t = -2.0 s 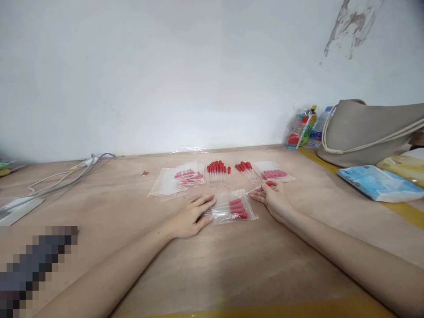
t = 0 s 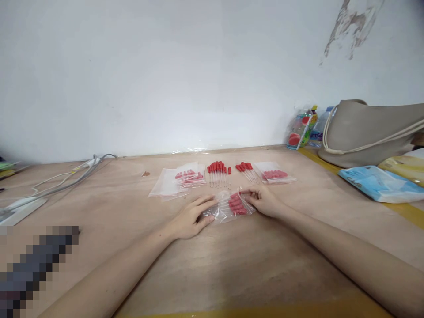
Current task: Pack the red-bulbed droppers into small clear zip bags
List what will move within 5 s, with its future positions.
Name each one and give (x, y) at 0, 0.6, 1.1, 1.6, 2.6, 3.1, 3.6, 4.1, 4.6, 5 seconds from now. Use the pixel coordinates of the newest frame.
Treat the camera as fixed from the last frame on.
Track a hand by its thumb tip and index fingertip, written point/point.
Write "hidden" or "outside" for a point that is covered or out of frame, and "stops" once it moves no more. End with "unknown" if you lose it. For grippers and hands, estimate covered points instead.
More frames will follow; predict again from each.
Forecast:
clear zip bag: (231, 205) (231, 205) (232, 205) (232, 207) (263, 172) (253, 171) (254, 170) (255, 171) stops
clear zip bag: (163, 184) (163, 184) (163, 184) (163, 184) (163, 184) (163, 184) (162, 186) (209, 222) (212, 212) (216, 214)
red-bulbed dropper: hidden hidden hidden hidden hidden hidden hidden hidden (249, 164) (250, 196)
left hand: (213, 218)/(220, 201) (214, 217)/(223, 203) (214, 216)/(222, 203) (214, 217)/(223, 203) (198, 196)/(197, 183) (171, 187)/(170, 180) (166, 185)/(165, 188) (213, 205)/(210, 220) (217, 223)/(221, 210) (215, 226)/(225, 214)
right hand: (245, 198)/(237, 193) (240, 195)/(241, 203) (238, 200)/(236, 198) (240, 200)/(244, 189) (270, 170)/(273, 171) (257, 172)/(261, 172) (252, 173)/(252, 175) (244, 177)/(243, 169) (245, 170)/(250, 156) (249, 197)/(258, 182)

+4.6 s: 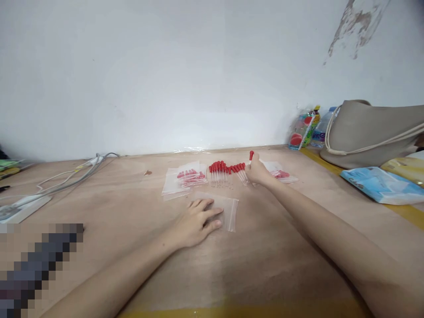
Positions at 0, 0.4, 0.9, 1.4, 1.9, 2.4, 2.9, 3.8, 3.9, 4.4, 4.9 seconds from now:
clear zip bag: (215, 212) (218, 213) (218, 208) (219, 211) (227, 208) stops
red-bulbed dropper: (250, 164) (252, 196) (239, 201) (232, 208) (231, 216) (231, 217) (231, 217) (231, 217) (231, 217) (231, 217) hidden
red-bulbed dropper: hidden hidden hidden hidden hidden hidden hidden (241, 202) (240, 203) (233, 208) hidden
left hand: (219, 222)/(223, 209) (217, 225)/(227, 213) (224, 221)/(225, 200) (224, 223)/(224, 201) (214, 223)/(221, 212) (215, 222)/(220, 217) (215, 222)/(222, 215) (215, 222)/(221, 204) (215, 222)/(222, 203) unknown
right hand: (246, 170)/(251, 156) (250, 197)/(259, 182) (247, 196)/(252, 195) (242, 211)/(244, 206) (247, 211)/(244, 219) (248, 171)/(247, 170) (245, 174)/(245, 173) (251, 198)/(256, 195) (253, 202)/(256, 200) (248, 206)/(250, 204) (250, 195)/(247, 190)

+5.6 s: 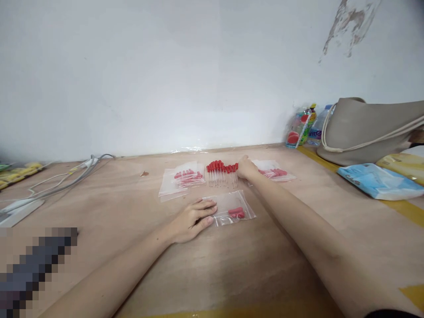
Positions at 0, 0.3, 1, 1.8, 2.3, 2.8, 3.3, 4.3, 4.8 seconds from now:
red-bulbed dropper: hidden (254, 164) (247, 193) (227, 208) hidden hidden hidden hidden hidden
red-bulbed dropper: hidden hidden hidden hidden hidden (249, 177) (249, 188) (226, 204) hidden
right hand: (239, 172)/(243, 160) (251, 163)/(258, 146) (254, 188)/(257, 182) (244, 200)/(241, 196) (235, 172)/(236, 169) (251, 174)/(250, 164) (254, 183)/(258, 177) (240, 201)/(239, 203) (237, 174)/(238, 169)

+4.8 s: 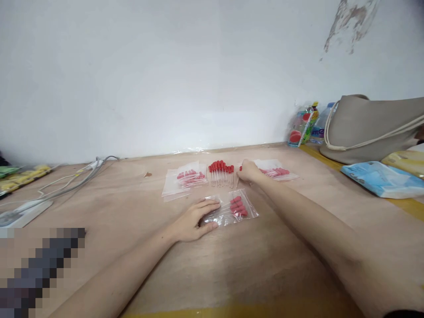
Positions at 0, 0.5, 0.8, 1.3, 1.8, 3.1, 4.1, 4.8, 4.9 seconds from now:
clear zip bag: (231, 208) (231, 209) (231, 209) (231, 209) hidden (231, 207) (255, 169) stops
clear zip bag: (174, 186) (174, 186) (174, 186) (174, 186) (174, 186) (174, 186) (174, 186) (187, 169) (201, 181)
red-bulbed dropper: (238, 176) (254, 174) (264, 182) (254, 190) (238, 197) (225, 202) hidden hidden hidden
right hand: (239, 174)/(240, 169) (255, 167)/(261, 157) (265, 177)/(274, 169) (256, 183)/(265, 180) (244, 194)/(247, 192) (242, 190)/(239, 191) (260, 164)/(264, 162) (244, 175)/(241, 175) (241, 174)/(237, 175)

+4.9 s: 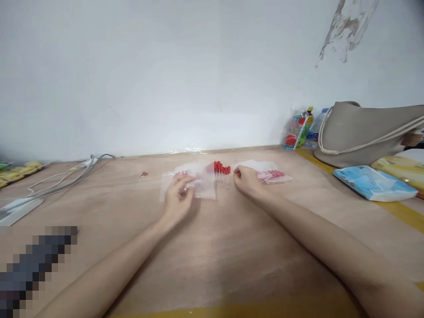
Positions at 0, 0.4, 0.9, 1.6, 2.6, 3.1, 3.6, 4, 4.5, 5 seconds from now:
clear zip bag: (197, 181) (219, 222) (215, 214) (212, 212) (210, 210) (217, 208) (220, 207) stops
red-bulbed dropper: hidden hidden hidden (246, 187) (224, 207) (223, 211) stops
red-bulbed dropper: hidden hidden (230, 177) (230, 177) (230, 177) (230, 177) (230, 177) (231, 177) (245, 176) (247, 192)
left hand: (191, 187)/(195, 180) (220, 229)/(227, 218) (218, 229)/(220, 211) (216, 227)/(222, 207) (217, 222)/(220, 200) (210, 222)/(215, 204) (211, 221)/(215, 204) (209, 218)/(217, 212) stops
right hand: (237, 175)/(234, 176) (226, 177)/(229, 169) unknown

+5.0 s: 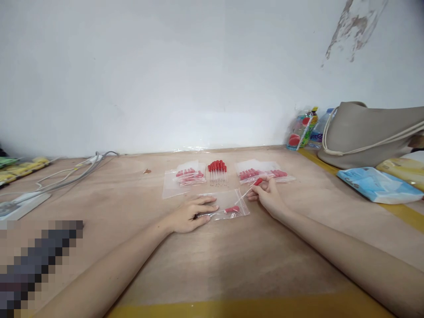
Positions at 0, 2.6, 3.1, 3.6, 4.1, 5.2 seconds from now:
red-bulbed dropper: hidden hidden (248, 188) (237, 195) (224, 205) hidden
left hand: (209, 218)/(220, 208) (210, 220)/(221, 205) (211, 219)/(220, 200) (211, 219)/(219, 197) (212, 219)/(219, 196) (211, 217)/(219, 202)

